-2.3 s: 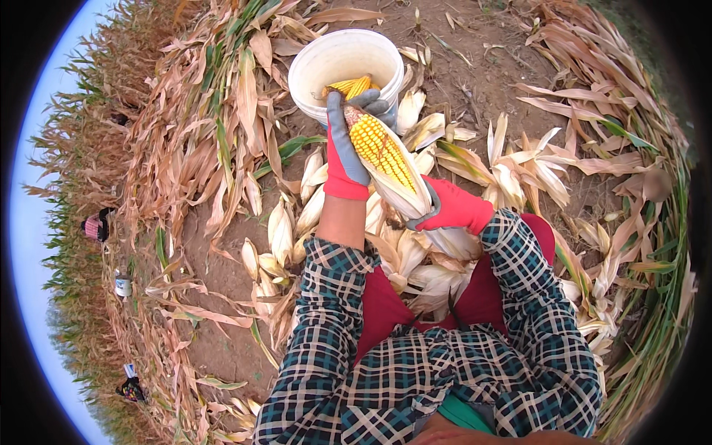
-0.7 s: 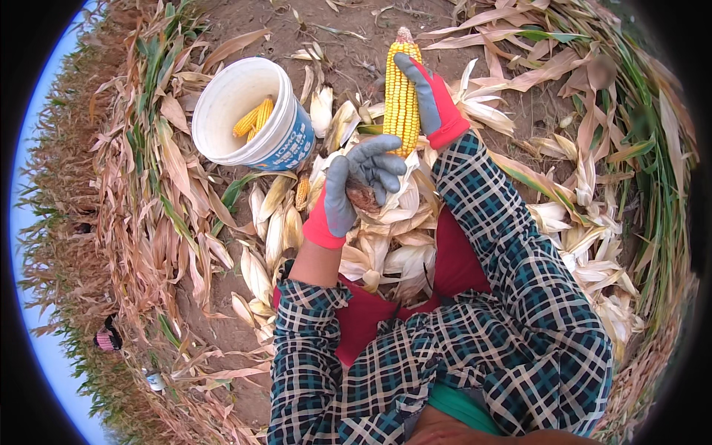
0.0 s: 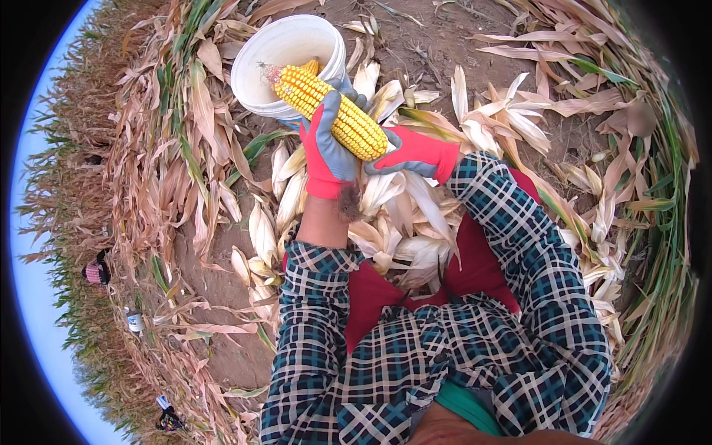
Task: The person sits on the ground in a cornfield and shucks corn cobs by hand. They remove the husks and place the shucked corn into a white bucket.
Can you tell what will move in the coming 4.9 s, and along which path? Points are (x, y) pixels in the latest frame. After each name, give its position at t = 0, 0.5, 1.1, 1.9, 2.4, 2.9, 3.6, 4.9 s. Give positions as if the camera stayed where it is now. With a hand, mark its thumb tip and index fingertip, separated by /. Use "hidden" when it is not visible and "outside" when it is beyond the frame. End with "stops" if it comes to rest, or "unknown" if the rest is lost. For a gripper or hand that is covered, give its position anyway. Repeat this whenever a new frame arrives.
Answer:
yellow corn ear with pinkish tip: (328, 111) (345, 123) (284, 120) (318, 122) (310, 128) (318, 98) hidden hidden
bunch of white corn husks: (406, 200) (412, 212) (408, 230) hidden hidden hidden hidden hidden
left hand: (327, 97)/(336, 84) (351, 108)/(365, 100) (254, 99)/(273, 93) (289, 102)/(311, 92) (289, 103)/(303, 98) (319, 91)/(291, 88) (219, 108)/(226, 99) (324, 106)/(308, 86)
right hand: (368, 170)/(346, 140) (378, 190)/(371, 169) (390, 242)/(371, 230) (357, 154)/(344, 116) (359, 172)/(356, 157) (389, 129)/(397, 176) (438, 70)/(425, 75) (389, 111)/(396, 96)

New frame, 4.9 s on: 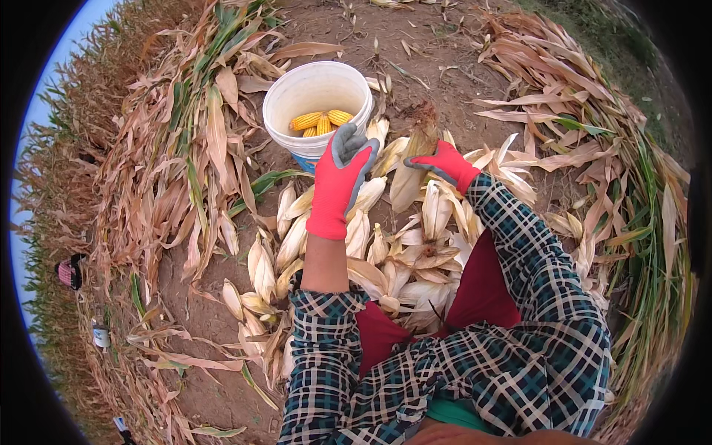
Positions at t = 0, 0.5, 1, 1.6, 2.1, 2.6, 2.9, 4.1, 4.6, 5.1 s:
corn ear with blunt tip and tan husk: (414, 162) (426, 178) (421, 157) (427, 157) (426, 146) (393, 150) (380, 161) (361, 164) (363, 160) (371, 178)
left hand: (375, 146)/(355, 127) (428, 218)/(404, 176) (416, 204)/(393, 171) (412, 196)/(394, 153) (438, 170)/(410, 141) (405, 132)/(381, 119) (383, 137)/(373, 136) (306, 133)/(322, 122) (310, 122)/(329, 116) (303, 139)/(333, 127)
right hand: (414, 163)/(417, 150) (456, 134)/(442, 140) (478, 132)/(447, 134) (468, 132)/(460, 132) (458, 136)/(453, 126) (439, 140)/(432, 133) (412, 149)/(403, 154) (391, 215)/(384, 186) (400, 217)/(398, 174) (417, 224)/(393, 198)

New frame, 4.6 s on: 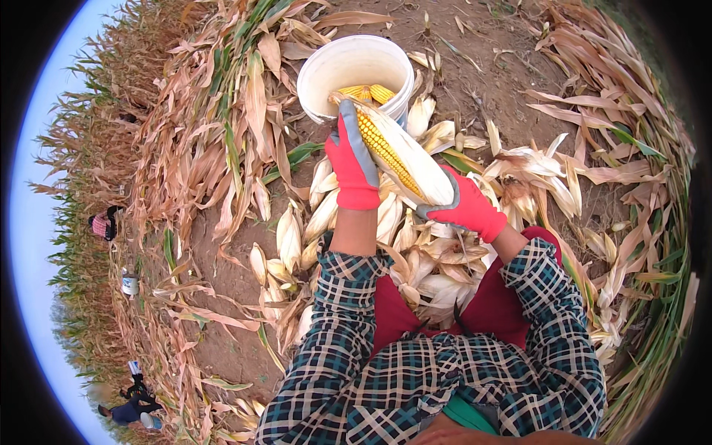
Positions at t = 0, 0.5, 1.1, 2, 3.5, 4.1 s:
corn ear with blunt tip and tan husk: (389, 150) (396, 170) (396, 155) (517, 144) (500, 152) (472, 112)
bunch of cream corn husks: hidden hidden hidden (465, 215) (448, 257) (469, 238)
left hand: (332, 109)/(356, 101) (325, 125)/(360, 112) (310, 121)/(339, 126) (472, 184)/(462, 160) (478, 223)/(475, 212) (485, 255)/(486, 233)
right hand: (424, 214)/(428, 167) (438, 226)/(419, 192) (410, 196)/(399, 174) (530, 116)/(525, 109) (512, 126)/(494, 119) (491, 94)/(475, 95)

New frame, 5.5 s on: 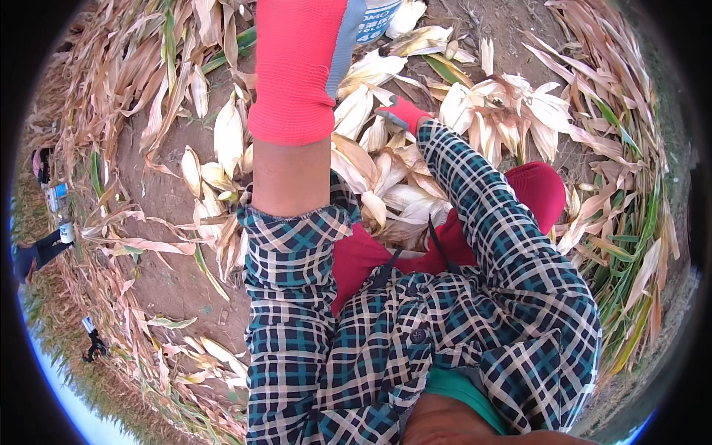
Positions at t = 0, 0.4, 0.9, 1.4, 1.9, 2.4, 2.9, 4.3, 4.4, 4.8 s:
large corn ear with dark-streaked husk: hidden hidden hidden outside (483, 56) (470, 50) (471, 38) (386, 14) (391, 21) (400, 24)
left hand: outside outside (440, 9)/(434, 6) (451, 9)/outside (477, 114)/(467, 82) (442, 102)/(420, 33) (453, 81)/(437, 32) outside outside outside
right hand: (381, 110)/(394, 95) (359, 129)/(371, 128) (485, 61)/(488, 52) (491, 61)/(470, 33) (515, 38)/(511, 19) (524, 37)/(506, 33) (512, 35)/(505, 22) (398, 79)/(410, 47) (385, 91)/(388, 64) (409, 110)/(389, 81)

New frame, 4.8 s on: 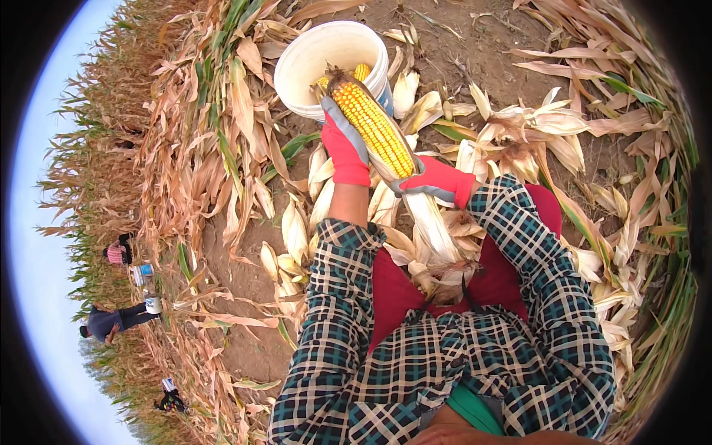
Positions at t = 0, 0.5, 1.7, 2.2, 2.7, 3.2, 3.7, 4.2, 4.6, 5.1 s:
large corn ear with dark-streaked husk: (373, 128) (378, 157) (478, 97) (465, 115) (424, 194) (492, 126) (396, 50) (348, 67) stops
bunch of streaked corn husks: hidden hidden (465, 158) (442, 224) (458, 266) (458, 233) (448, 226) (410, 161) (513, 132) (542, 125)
left hand: (328, 99)/(350, 93) (305, 115)/(330, 110) (391, 135)/(425, 187) (472, 181)/(453, 135) (492, 217)/(495, 193) (479, 217)/(482, 190) (465, 223)/(474, 197) (384, 127)/(368, 112) (323, 131)/(318, 124) (368, 175)/(359, 176)
right hand: (398, 190)/(385, 170) (419, 208)/(397, 180) (499, 64)/(487, 69) (472, 75)/(453, 76) (420, 211)/(399, 163) (473, 81)/(439, 89) (418, 41)/(398, 46) (408, 181)/(384, 127) (519, 107)/(526, 69) (466, 109)/(470, 81)

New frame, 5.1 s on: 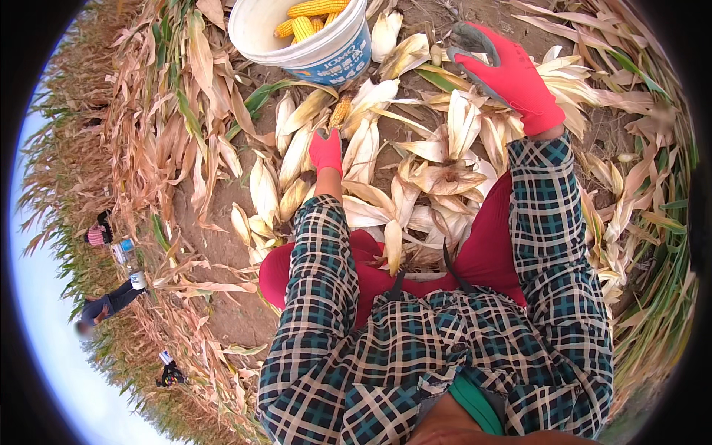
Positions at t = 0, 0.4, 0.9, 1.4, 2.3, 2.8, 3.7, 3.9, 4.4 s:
small stunted orange corn cob: (340, 110) (343, 111) (327, 128) (401, 100) (356, 129) (380, 112) (335, 10) stops
plump corn ear in pale husk: (360, 152) (360, 152) (360, 152) (360, 152) (360, 152) (360, 152) (360, 152) (365, 156) (381, 127)
left hand: (338, 129)/(327, 130) (347, 122)/(333, 113) (337, 126)/(322, 118) (385, 131)/(375, 71) (327, 132)/(393, 107) (352, 126)/(388, 125) (335, 139)/(319, 136) (369, 179)/(345, 154) (371, 159)/(353, 125)
right hand: (460, 60)/(466, 26) (503, 157)/(491, 95) (493, 177)/(485, 116) (428, 117)/(429, 72) (454, 47)/(426, 16) (423, 67)/(418, 85) (543, 46)/(547, 46) (552, 35)/(548, 28) (484, 42)/(488, 20)

